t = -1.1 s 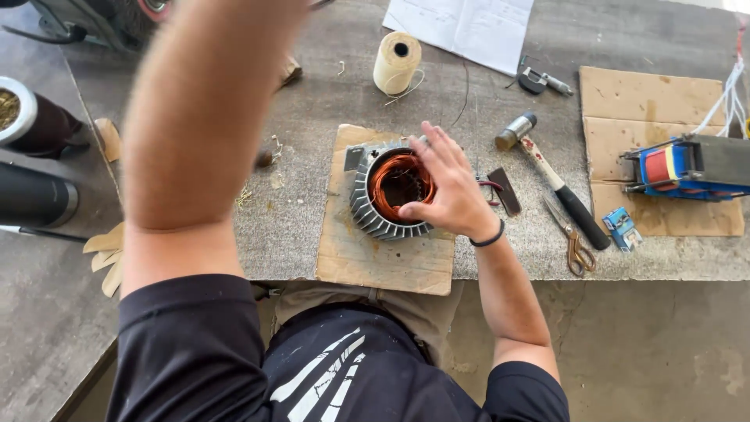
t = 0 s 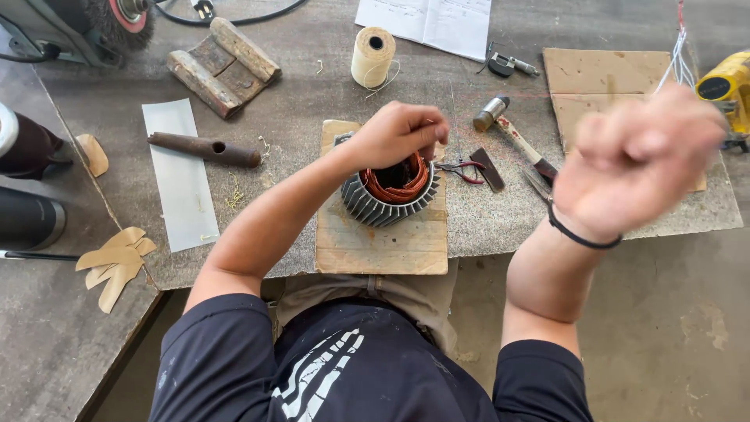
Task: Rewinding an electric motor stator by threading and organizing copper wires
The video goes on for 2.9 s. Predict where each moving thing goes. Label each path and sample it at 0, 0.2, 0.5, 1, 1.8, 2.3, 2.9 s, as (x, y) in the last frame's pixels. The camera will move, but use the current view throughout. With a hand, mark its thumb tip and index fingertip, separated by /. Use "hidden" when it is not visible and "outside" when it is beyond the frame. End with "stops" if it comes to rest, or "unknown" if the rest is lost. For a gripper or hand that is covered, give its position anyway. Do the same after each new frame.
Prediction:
loose copper wire strands: (451, 124) (406, 54) (384, 82) (400, 164) (419, 261) (407, 227) (403, 260)
left hand: (446, 133)/(441, 145) (441, 50)/(443, 80) (379, 18)/(380, 37) outside/(7, 132) (405, 202)/(403, 195) (387, 252)/(392, 249) (359, 275)/(363, 274)
right hand: (692, 138)/(642, 151) (598, 146)/(573, 160) (412, 207)/(422, 136) (407, 130)/(390, 151) (668, 153)/(647, 171) (410, 190)/(414, 184) (463, 255)/(459, 261)

